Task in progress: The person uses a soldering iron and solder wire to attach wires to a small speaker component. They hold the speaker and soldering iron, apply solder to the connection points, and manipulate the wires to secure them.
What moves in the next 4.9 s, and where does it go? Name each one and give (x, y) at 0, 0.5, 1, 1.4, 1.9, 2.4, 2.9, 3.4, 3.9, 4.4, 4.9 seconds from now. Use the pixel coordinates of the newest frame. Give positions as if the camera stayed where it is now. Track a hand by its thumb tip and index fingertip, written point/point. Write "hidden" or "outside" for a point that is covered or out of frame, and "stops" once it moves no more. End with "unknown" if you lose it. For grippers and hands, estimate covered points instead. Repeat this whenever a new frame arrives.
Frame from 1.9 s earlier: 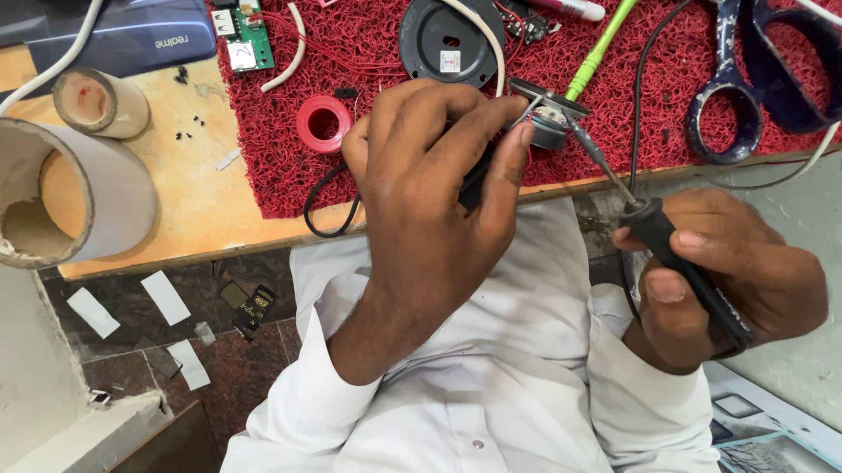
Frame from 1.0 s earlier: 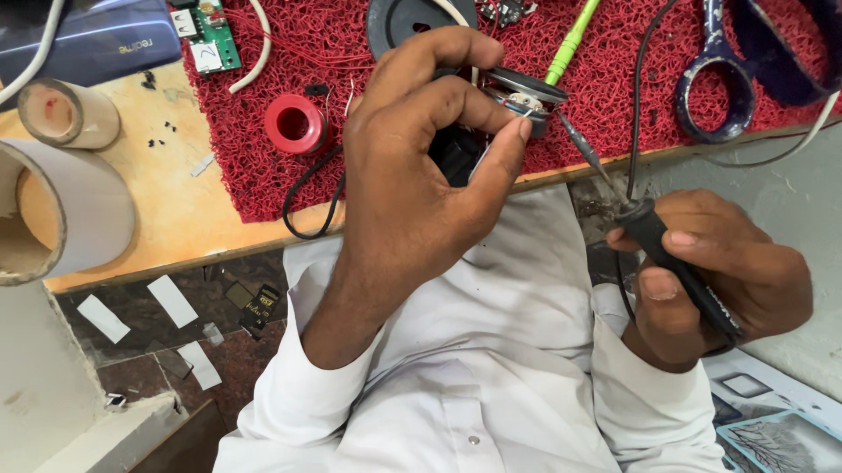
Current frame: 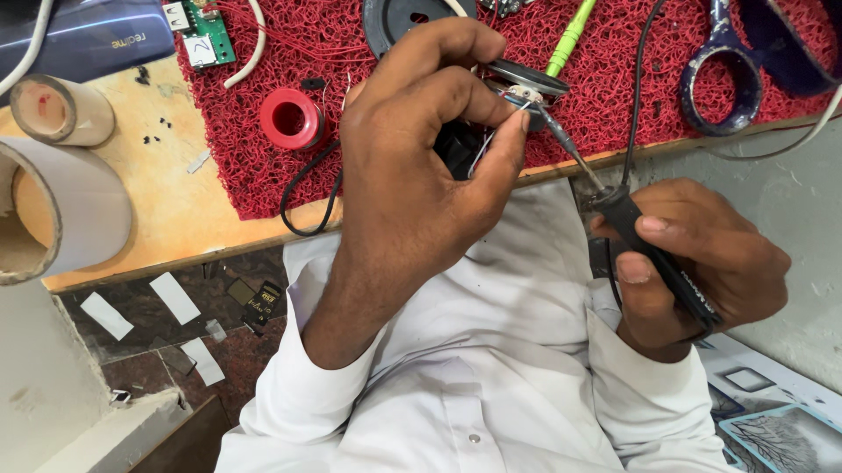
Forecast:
left hand: (519, 119)/(496, 119) (519, 122)/(490, 117) (520, 124)/(489, 125) (519, 124)/(489, 125) (517, 123)/(496, 108) (513, 123)/(501, 104) (512, 120)/(497, 102) stops
right hand: (627, 244)/(663, 213) (630, 251)/(672, 216) (630, 244)/(666, 210) (628, 246)/(664, 213) (619, 244)/(642, 222) (603, 240)/(630, 230) (607, 241)/(635, 231) (608, 244)/(634, 232) (601, 239)/(627, 231) (607, 242)/(634, 232) (607, 241)/(635, 234)

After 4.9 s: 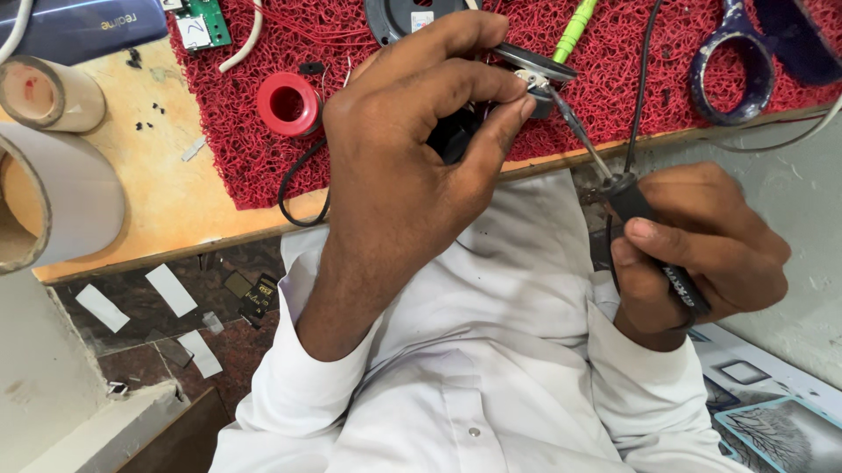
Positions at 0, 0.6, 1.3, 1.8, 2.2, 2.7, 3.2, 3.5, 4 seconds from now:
left hand: (521, 107)/(508, 80) (521, 110)/(508, 86) (519, 108)/(505, 83) (521, 106)/(508, 80) (519, 108)/(506, 78) (520, 109)/(512, 79) (521, 107)/(509, 77) (520, 109)/(508, 79) (525, 85)/(505, 46)

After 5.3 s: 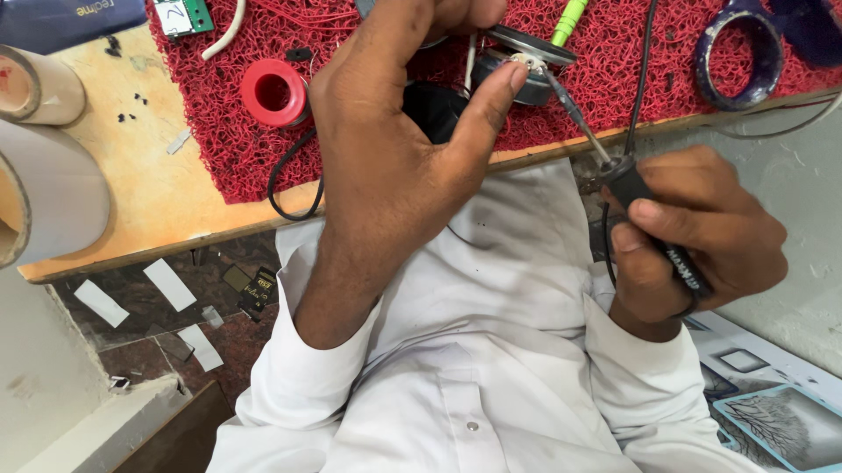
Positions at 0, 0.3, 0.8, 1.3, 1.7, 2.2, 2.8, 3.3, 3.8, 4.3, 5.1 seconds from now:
black soldering iron: (628, 184) (629, 173) (646, 178) (634, 184) (657, 199) (665, 210) (652, 214) (645, 216) (643, 201) (631, 209) (701, 207)
small round speaker: (526, 63) (523, 62) (527, 62) (525, 66) (532, 53) (530, 45) (521, 39) stops
left hand: (517, 68)/(473, 18) (516, 67)/(475, 22) (517, 69)/(477, 24) (513, 70)/(473, 13) (517, 74)/outside (514, 76)/outside (514, 76)/outside (510, 81)/(484, 6) (508, 83)/(484, 8) (509, 79)/(483, 4) (503, 115)/(485, 27)
right hand: (616, 214)/(646, 202) (632, 208)/(665, 190) (649, 215)/(687, 195) (636, 220)/(674, 200) (654, 243)/(697, 214) (665, 252)/(711, 221) (652, 261)/(683, 218) (643, 266)/(669, 221) (634, 247)/(657, 200) (638, 253)/(656, 221) (701, 255)/(724, 220)

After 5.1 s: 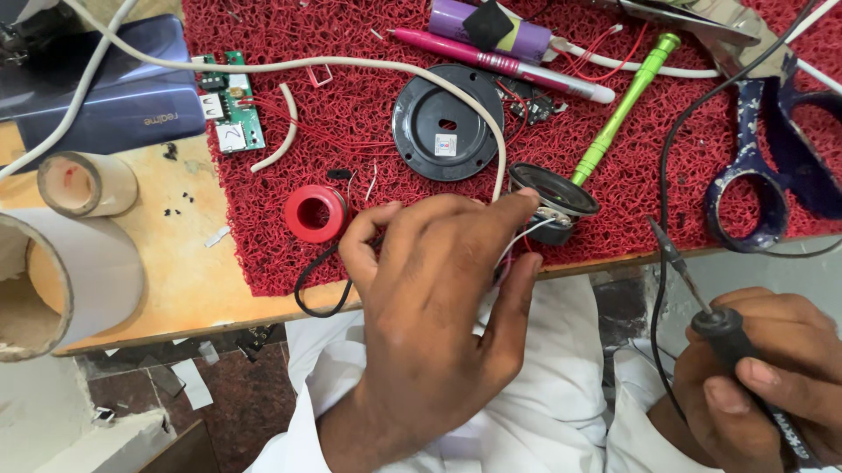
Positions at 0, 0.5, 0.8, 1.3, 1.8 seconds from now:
thin white wire: (522, 235) (528, 237) (537, 241) (534, 244) (543, 255)
left hand: (532, 258)/(522, 196) (541, 254)/(534, 186) (544, 248)/(548, 185) (550, 249)/(551, 193) (551, 246)/(565, 185)
right hand: (723, 380)/(749, 361) (708, 366)/(753, 367) (716, 376)/(747, 359) (710, 373)/(744, 360) (704, 367)/(744, 359)

